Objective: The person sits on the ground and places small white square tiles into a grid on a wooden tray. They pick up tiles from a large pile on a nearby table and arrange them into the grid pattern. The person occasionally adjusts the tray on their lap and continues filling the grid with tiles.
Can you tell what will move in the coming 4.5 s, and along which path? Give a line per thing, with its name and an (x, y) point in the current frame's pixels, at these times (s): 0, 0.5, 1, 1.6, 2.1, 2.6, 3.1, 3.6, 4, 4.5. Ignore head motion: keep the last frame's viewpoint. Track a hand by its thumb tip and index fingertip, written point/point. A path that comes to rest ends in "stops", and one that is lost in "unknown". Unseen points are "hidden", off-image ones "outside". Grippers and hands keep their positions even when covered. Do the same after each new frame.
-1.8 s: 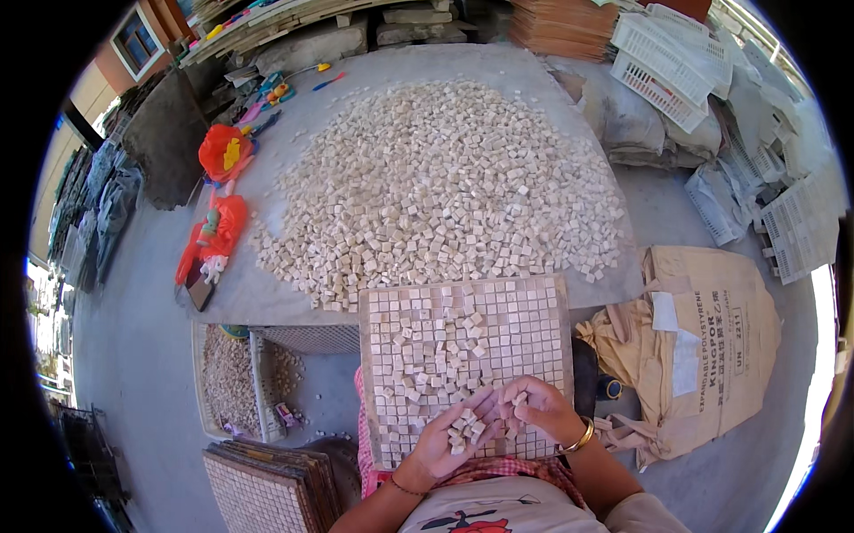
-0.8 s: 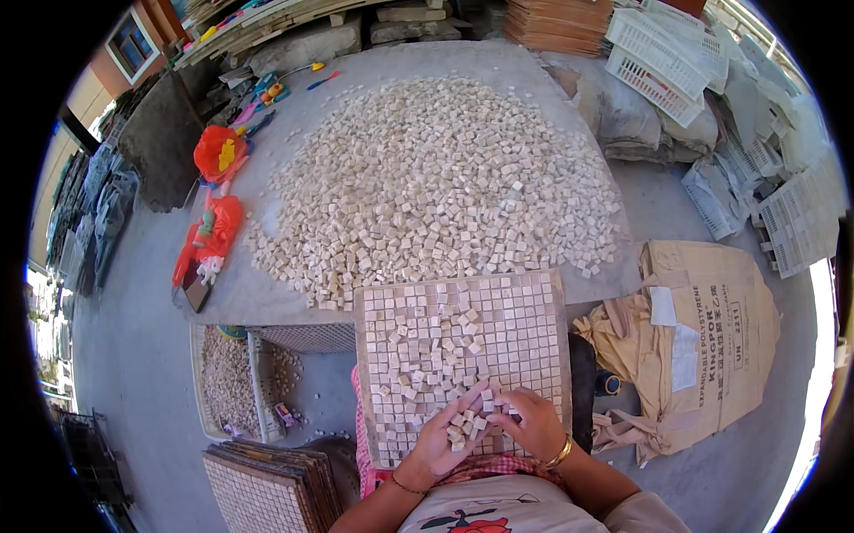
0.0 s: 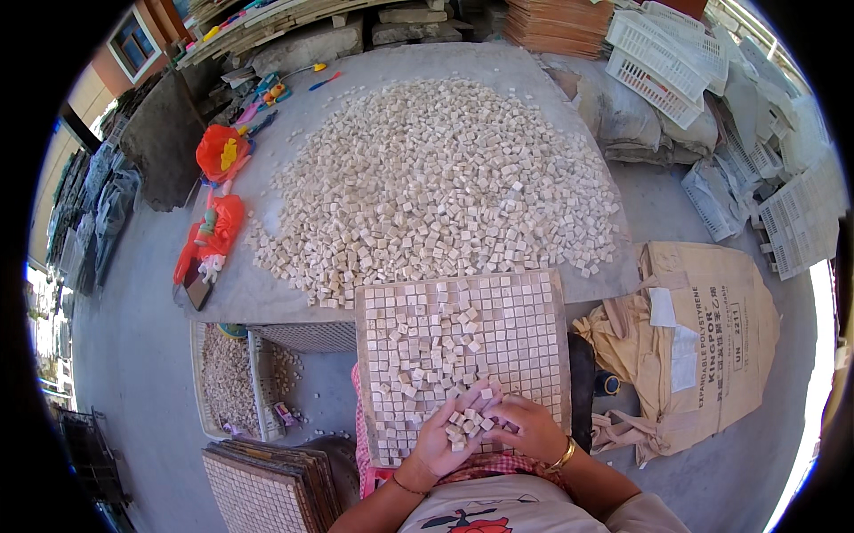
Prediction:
small bunch of white tiles: (508, 424) (514, 420) (519, 416) (517, 422) (530, 416) (508, 418) (516, 416) (503, 428) stops
left hand: (454, 395)/(486, 384) (456, 396)/(497, 393) (459, 395)/(497, 393) (439, 386)/(497, 386) (442, 384)/(493, 385) (439, 388)/(494, 387) (438, 387)/(495, 387) (437, 389)/(496, 390) (443, 386)/(489, 387) (451, 390)/(492, 384)
right hand: (488, 434)/(489, 415) (490, 427)/(489, 412) (502, 423)/(496, 416) (494, 436)/(495, 414) (530, 405)/(514, 411) (490, 427)/(491, 409) (496, 422)/(499, 402) (480, 446)/(480, 421) (485, 443)/(480, 435) (489, 441)/(486, 428)

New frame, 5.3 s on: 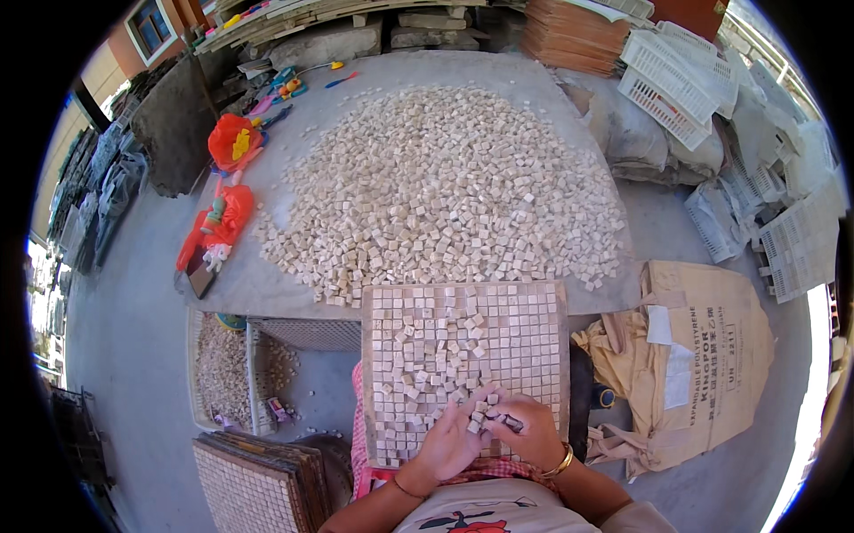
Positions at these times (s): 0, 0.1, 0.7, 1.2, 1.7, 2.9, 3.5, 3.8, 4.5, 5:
handful of small white tiles: (482, 414) (481, 414) (480, 417) (423, 396) (456, 401) (456, 412) (453, 400) (453, 409) (424, 418) (429, 418)
small bunch of white tiles: (508, 422) (505, 422) (504, 423) (492, 395) hidden hidden hidden hidden hidden hidden
left hand: (451, 394)/(495, 391) (452, 396)/(492, 390) (458, 398)/(496, 389) (395, 386)/(424, 368) (427, 393)/(466, 377) (417, 392)/(465, 377) (411, 389)/(461, 375) (419, 390)/(465, 379) (408, 386)/(452, 369) (411, 386)/(460, 369)
right hand: (488, 426)/(493, 415) (485, 420)/(491, 413) (481, 425)/(484, 414) (506, 382)/(479, 371) (458, 413)/(463, 393) (454, 429)/(457, 411) (472, 406)/(477, 394) (465, 400)/(467, 389) (463, 420)/(462, 404) (442, 428)/(442, 409)

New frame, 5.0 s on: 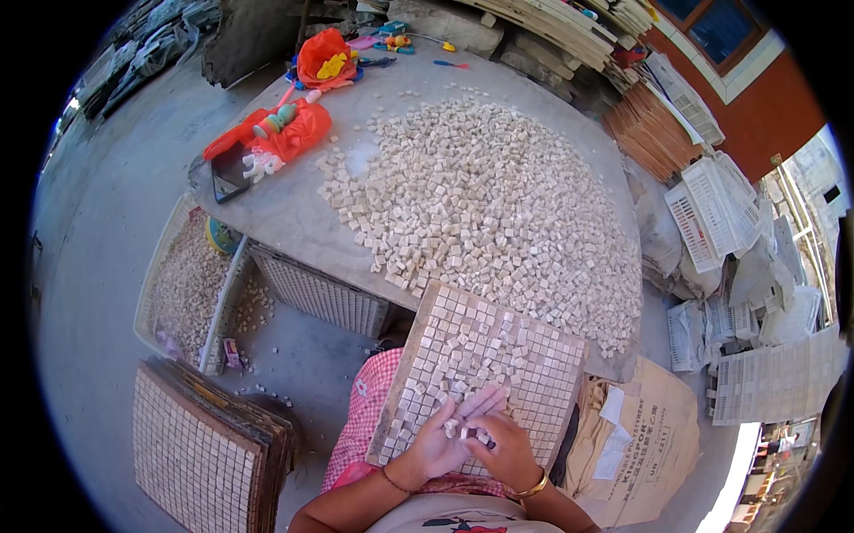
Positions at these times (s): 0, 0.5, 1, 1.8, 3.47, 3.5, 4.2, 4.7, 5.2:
left hand: (452, 393)/(494, 389) (447, 391)/(487, 387) (453, 396)/(491, 395) (447, 391)/(486, 388) (315, 496)/(308, 486) (318, 497)/(311, 488) (342, 516)/(335, 507) outside outside
right hand: (466, 440)/(471, 422) (493, 427)/(490, 425) (464, 434)/(468, 425) (493, 433)/(499, 421) (559, 444)/(549, 444) (559, 446)/(550, 445) (543, 440)/(532, 434) (556, 460)/(546, 459) (551, 452)/(542, 453)

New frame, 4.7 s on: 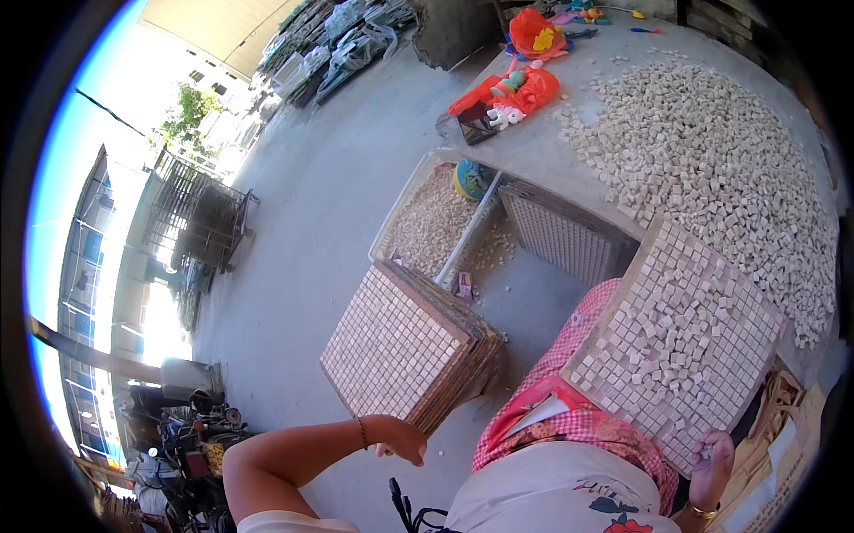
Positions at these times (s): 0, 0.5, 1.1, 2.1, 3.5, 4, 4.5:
left hand: (419, 462)/(409, 460) (399, 486)/(401, 489) (414, 478)/(411, 480) (663, 356)/(685, 329) (611, 317)/(608, 279) (659, 426)/(667, 423) (665, 423)/(672, 420)
right hand: (718, 444)/(711, 442) (718, 430)/(710, 432) (717, 434)/(709, 433) (684, 356)/(691, 326) (730, 416)/(749, 401) (690, 422)/(695, 419) (683, 425)/(685, 423)

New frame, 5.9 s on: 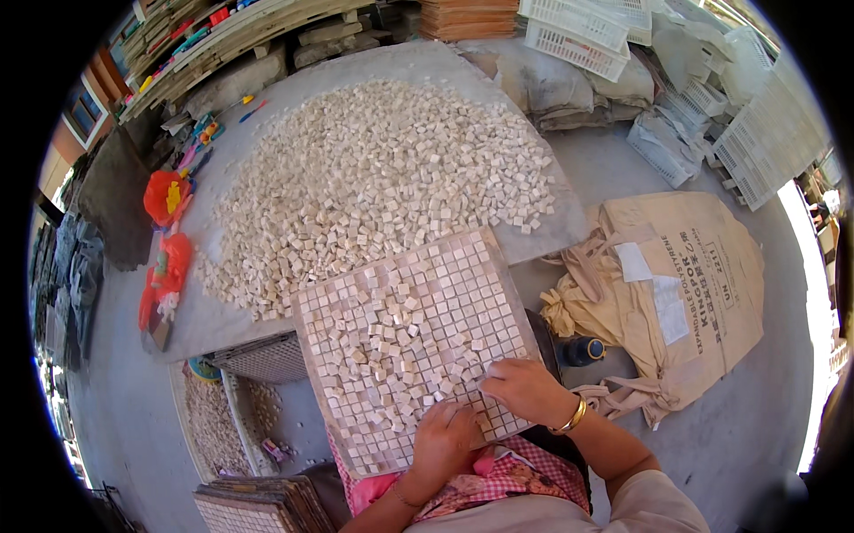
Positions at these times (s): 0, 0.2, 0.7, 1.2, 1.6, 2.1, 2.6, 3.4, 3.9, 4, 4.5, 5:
left hand: (473, 423)/(473, 415) (459, 419)/(458, 413) (463, 421)/(465, 415) (480, 426)/(481, 422) (448, 416)/(448, 413) (441, 418)/(441, 414) (445, 421)/(444, 416) (460, 420)/(459, 414) stops
right hand: (487, 394)/(494, 390) (483, 388)/(489, 383) (490, 387)/(490, 378) (502, 393)/(501, 385) (485, 423)/(489, 414) (493, 429)/(484, 420) (493, 425)/(491, 418) (484, 370)/(486, 363) (485, 371)/(484, 365) (484, 375)/(482, 366) (470, 384)/(470, 372) (465, 380)/(465, 363)

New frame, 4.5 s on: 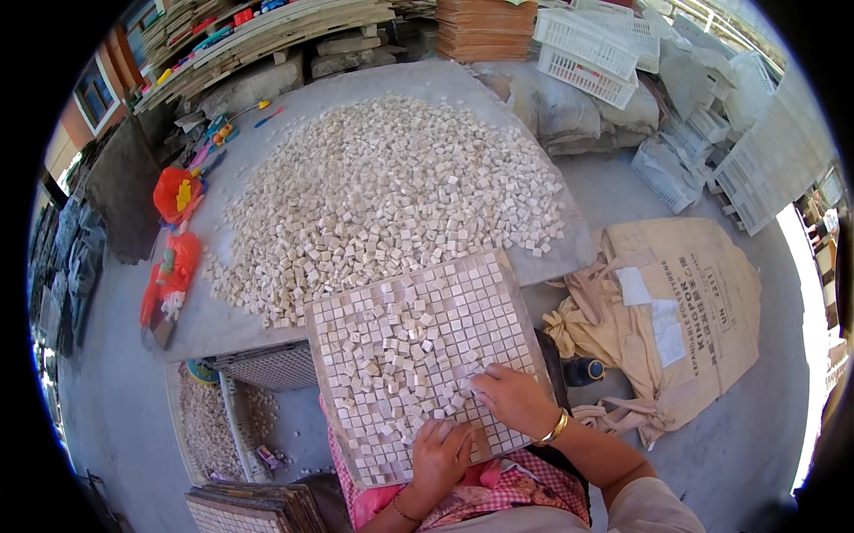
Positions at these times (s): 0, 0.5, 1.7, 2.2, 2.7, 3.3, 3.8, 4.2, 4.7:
left hand: (471, 435)/(469, 429) (470, 436)/(468, 430) (463, 434)/(461, 428) (449, 399)/(451, 388) (452, 437)/(449, 423) (457, 442)/(461, 426) (447, 425)/(445, 415) (456, 416)/(452, 400) (456, 441)/(457, 425)
right hand: (479, 399)/(479, 387) (475, 395)/(475, 378) (479, 355)/(479, 347) (478, 396)/(478, 385) (482, 434)/(484, 427) (488, 425)/(492, 416) (473, 416)/(472, 400) (490, 452)/(488, 438) (488, 450)/(488, 444)

